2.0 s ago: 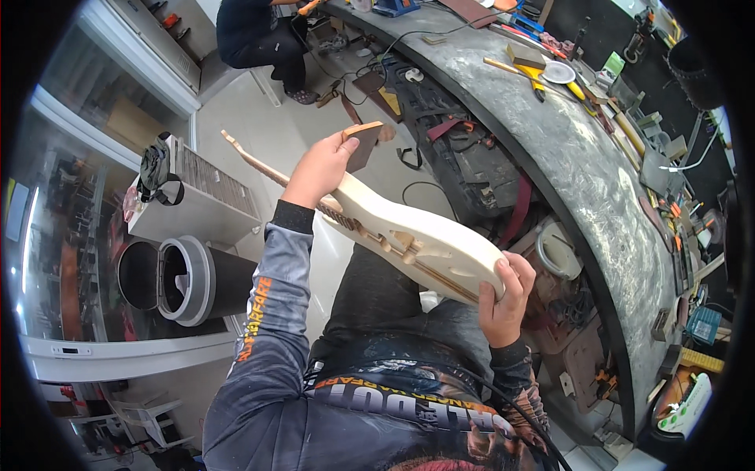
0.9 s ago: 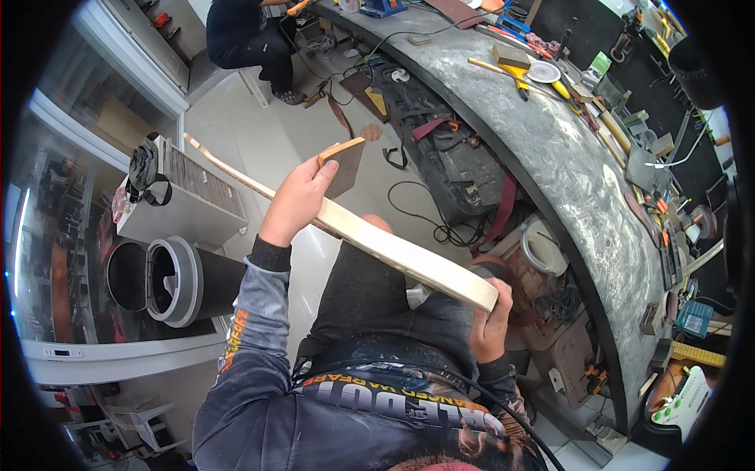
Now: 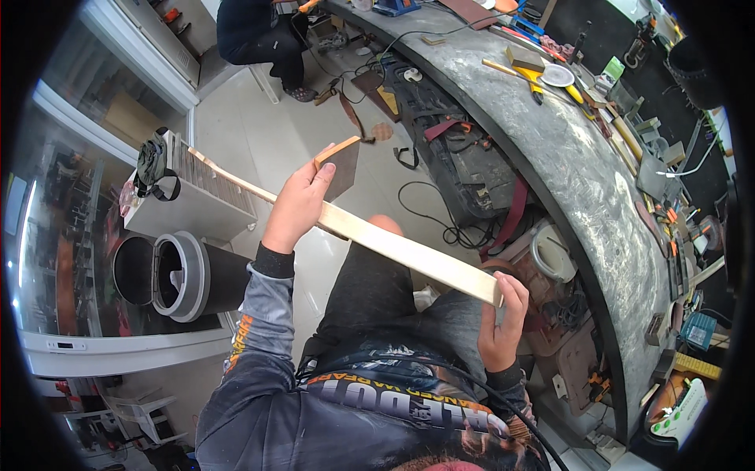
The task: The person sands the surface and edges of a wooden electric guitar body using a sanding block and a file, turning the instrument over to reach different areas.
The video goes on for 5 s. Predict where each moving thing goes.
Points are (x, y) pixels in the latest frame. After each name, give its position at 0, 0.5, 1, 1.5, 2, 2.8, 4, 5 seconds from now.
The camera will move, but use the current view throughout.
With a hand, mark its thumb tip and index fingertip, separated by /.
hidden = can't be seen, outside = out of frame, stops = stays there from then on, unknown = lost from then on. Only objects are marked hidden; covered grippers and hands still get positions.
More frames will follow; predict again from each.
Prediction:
unfinished wooden electric guitar: (387, 244) (381, 258) (393, 255) (521, 186) (547, 179) (557, 172) stops
dark sanding pad with orange edge: (340, 167) (311, 174) (283, 185) (417, 101) (480, 107) (504, 99) (541, 236) (561, 275)
left hand: (331, 163)/(331, 148) (292, 171)/(299, 167) (250, 187)/(278, 180) (368, 114)/(412, 106) (446, 110)/(476, 111) (476, 93)/(490, 98) (521, 250)/(559, 236) (537, 287)/(576, 285)
right hand: (489, 301)/(503, 275) (485, 307)/(484, 283) (486, 285)/(483, 267) (616, 267)/(622, 247) (631, 258)/(640, 243) (625, 247)/(643, 248) (596, 172)/(602, 159) (593, 168)/(600, 155)

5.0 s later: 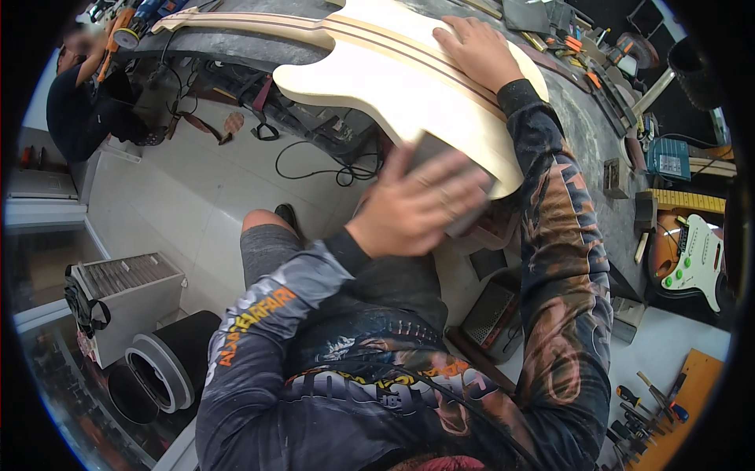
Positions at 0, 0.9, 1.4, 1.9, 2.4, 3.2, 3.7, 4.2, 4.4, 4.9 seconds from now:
unfinished wooden electric guitar: (399, 57) (399, 57) (399, 57) (399, 57) (399, 57) (399, 57) (399, 57) (399, 57) (414, 61) (417, 61)
dark sanding pad with orange edge: (448, 181) (481, 179) (492, 178) (486, 179) (446, 184) (507, 164) (500, 177) (415, 152) (356, 99) (360, 107)
left hand: (427, 207)/(473, 185) (461, 223)/(512, 197) (471, 215)/(518, 192) (468, 214)/(515, 190) (435, 218)/(481, 194) (494, 202)/(530, 175) (483, 209)/(528, 183) (424, 178)/(449, 134) (364, 129)/(390, 84) (379, 133)/(386, 86)
right hand: (439, 34)/(446, 16) (471, 39)/(477, 27) (488, 44)/(483, 30) (493, 43)/(489, 31) (495, 42)/(489, 30) (496, 40)/(491, 27) (495, 39)/(491, 27) (497, 45)/(497, 26) (500, 48)/(499, 29) (504, 46)/(504, 34)

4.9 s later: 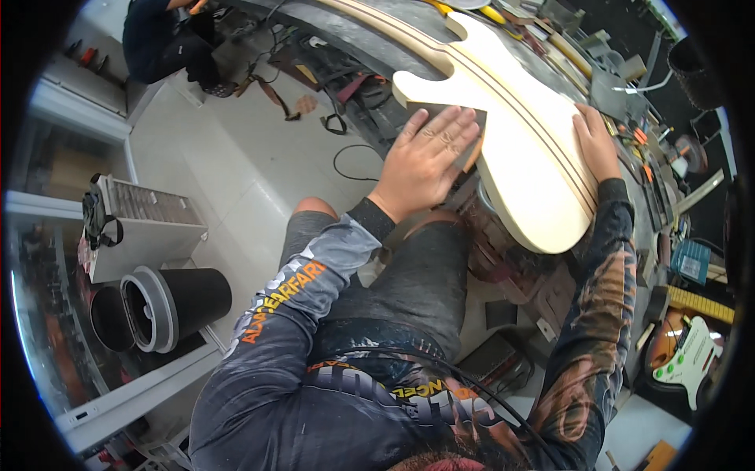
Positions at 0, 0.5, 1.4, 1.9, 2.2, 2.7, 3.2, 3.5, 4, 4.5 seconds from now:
unfinished wooden electric guitar: (501, 108) (492, 93) stops
dark sanding pad with orange edge: (447, 134) (424, 100) (405, 79) (429, 118) (412, 86) (390, 65) (471, 154) (389, 96) (460, 138) (424, 100)
left hand: (456, 163)/(476, 124) (425, 117)/(413, 76) (416, 102)/(405, 63) (438, 142)/(441, 97) (417, 102)/(416, 67) (402, 89)/(396, 60) (473, 181)/(493, 142) (402, 116)/(408, 80) (449, 162)/(480, 128) (427, 115)/(431, 77)
right hand: (575, 115)/(577, 104) (559, 104)/(560, 98) (524, 82)/(533, 75) stops

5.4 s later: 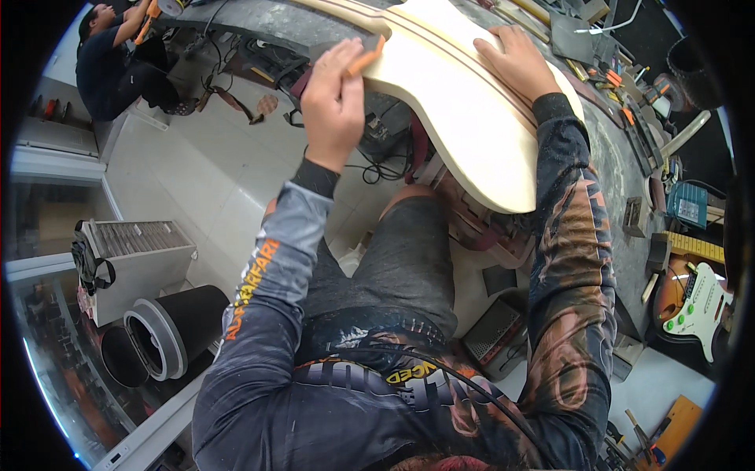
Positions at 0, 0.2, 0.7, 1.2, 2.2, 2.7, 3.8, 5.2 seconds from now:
dark sanding pad with orange edge: (357, 60) (358, 60) (364, 56) (350, 44) (361, 82) (439, 154) (348, 83) (465, 266)
left hand: (349, 60)/(356, 36) (354, 71)/(360, 44) (363, 73)/(368, 42) (351, 66)/(345, 39) (379, 112)/(389, 69) (426, 181)/(468, 150) (344, 103)/(366, 60) (436, 268)/(490, 258)

